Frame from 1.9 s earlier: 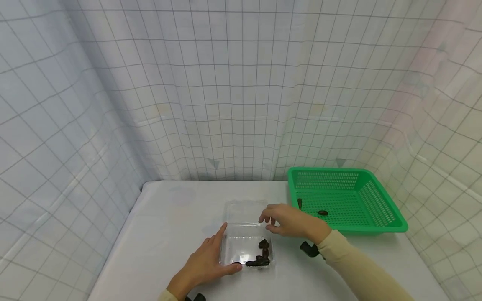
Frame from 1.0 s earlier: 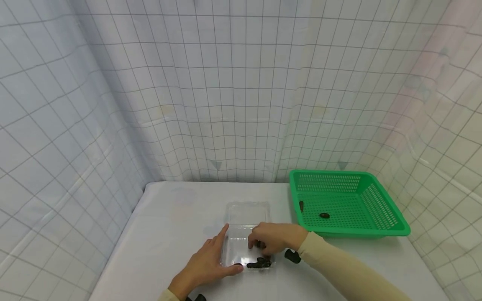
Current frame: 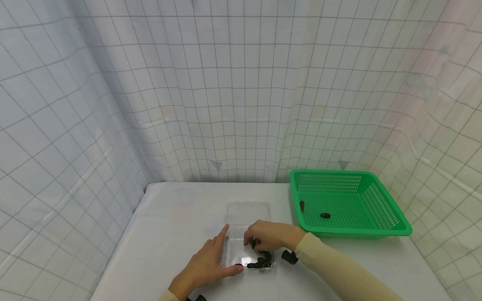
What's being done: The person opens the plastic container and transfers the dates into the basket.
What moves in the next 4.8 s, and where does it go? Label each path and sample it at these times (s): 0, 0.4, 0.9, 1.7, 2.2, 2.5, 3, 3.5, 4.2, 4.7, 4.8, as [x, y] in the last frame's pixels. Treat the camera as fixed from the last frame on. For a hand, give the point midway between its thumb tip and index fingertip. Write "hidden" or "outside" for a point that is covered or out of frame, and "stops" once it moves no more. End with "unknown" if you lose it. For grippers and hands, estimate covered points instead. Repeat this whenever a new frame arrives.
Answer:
dark brown date: [254, 244] [253, 244] [253, 244] [249, 252] [249, 246] [252, 237] [273, 216] [297, 201] [312, 203] [307, 204] [307, 204]
right hand: [243, 247] [242, 248] [241, 249] [238, 248] [239, 241] [244, 233] [265, 213] [290, 197] [302, 198] stops

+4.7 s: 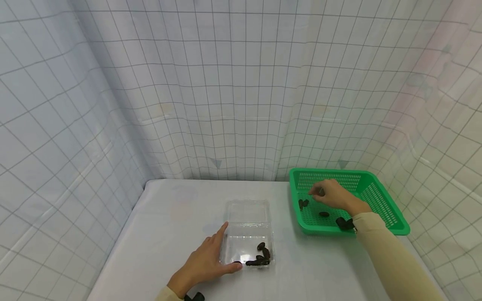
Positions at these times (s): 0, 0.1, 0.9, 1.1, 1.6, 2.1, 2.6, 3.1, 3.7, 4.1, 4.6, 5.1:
right hand: [302, 196] [302, 197] [289, 201] [284, 203] [274, 215] [261, 228] [252, 242] [250, 248] [246, 250] [247, 251] [247, 248] [244, 245]

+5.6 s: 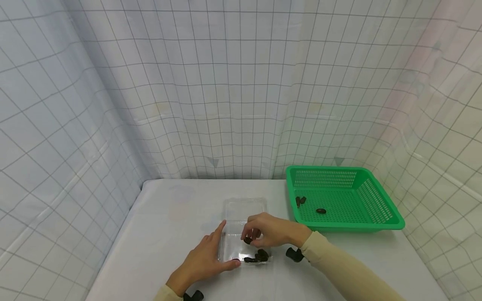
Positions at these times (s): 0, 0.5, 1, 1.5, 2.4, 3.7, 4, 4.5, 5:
dark brown date: [248, 240] [252, 237] [262, 230] [275, 218] [299, 200] [308, 203] [306, 207] stops
right hand: [240, 242] [243, 240] [254, 232] [267, 221] [290, 203] [301, 199] [301, 199] [296, 198] [287, 202]

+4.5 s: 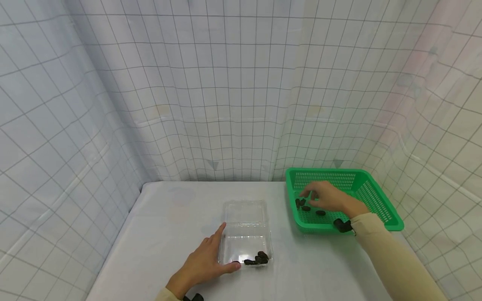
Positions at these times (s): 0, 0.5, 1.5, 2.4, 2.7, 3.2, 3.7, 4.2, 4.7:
dark brown date: [262, 255] [262, 255] [262, 255] [262, 255] [262, 255] [262, 255] [261, 255] [260, 255] [254, 248]
right hand: [296, 200] [287, 203] [266, 220] [250, 243] [248, 248] [248, 254] [246, 252] [246, 259] [243, 257]

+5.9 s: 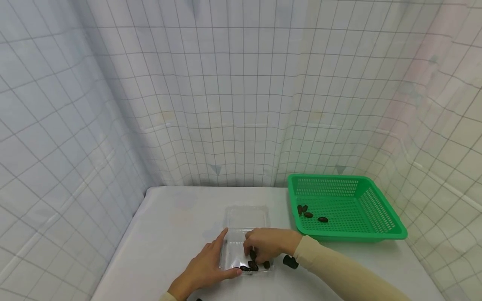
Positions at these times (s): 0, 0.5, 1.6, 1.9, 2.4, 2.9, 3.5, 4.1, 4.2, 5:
dark brown date: [253, 254] [258, 245] [289, 214] [299, 207] [304, 206] [305, 220] stops
right hand: [245, 258] [249, 248] [279, 217] [288, 209] [294, 207] [293, 207] [288, 204] [264, 224] [260, 229] [246, 255]

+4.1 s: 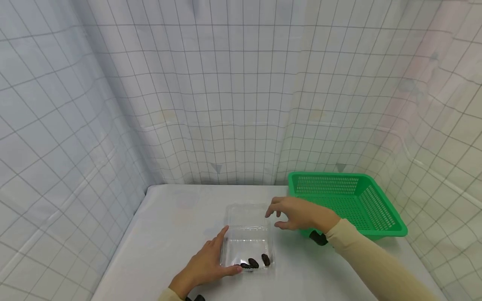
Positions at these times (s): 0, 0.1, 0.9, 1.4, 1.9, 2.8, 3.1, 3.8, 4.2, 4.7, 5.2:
dark brown date: [253, 263] [253, 263] [253, 263] [253, 263] [253, 262] [252, 258] [252, 255] [259, 244] [262, 241] [266, 233] [274, 226]
right hand: [264, 222] [260, 227] [247, 252] [245, 262] [245, 264] [244, 261] [245, 258] [250, 247] [253, 243] [257, 236] [264, 229]

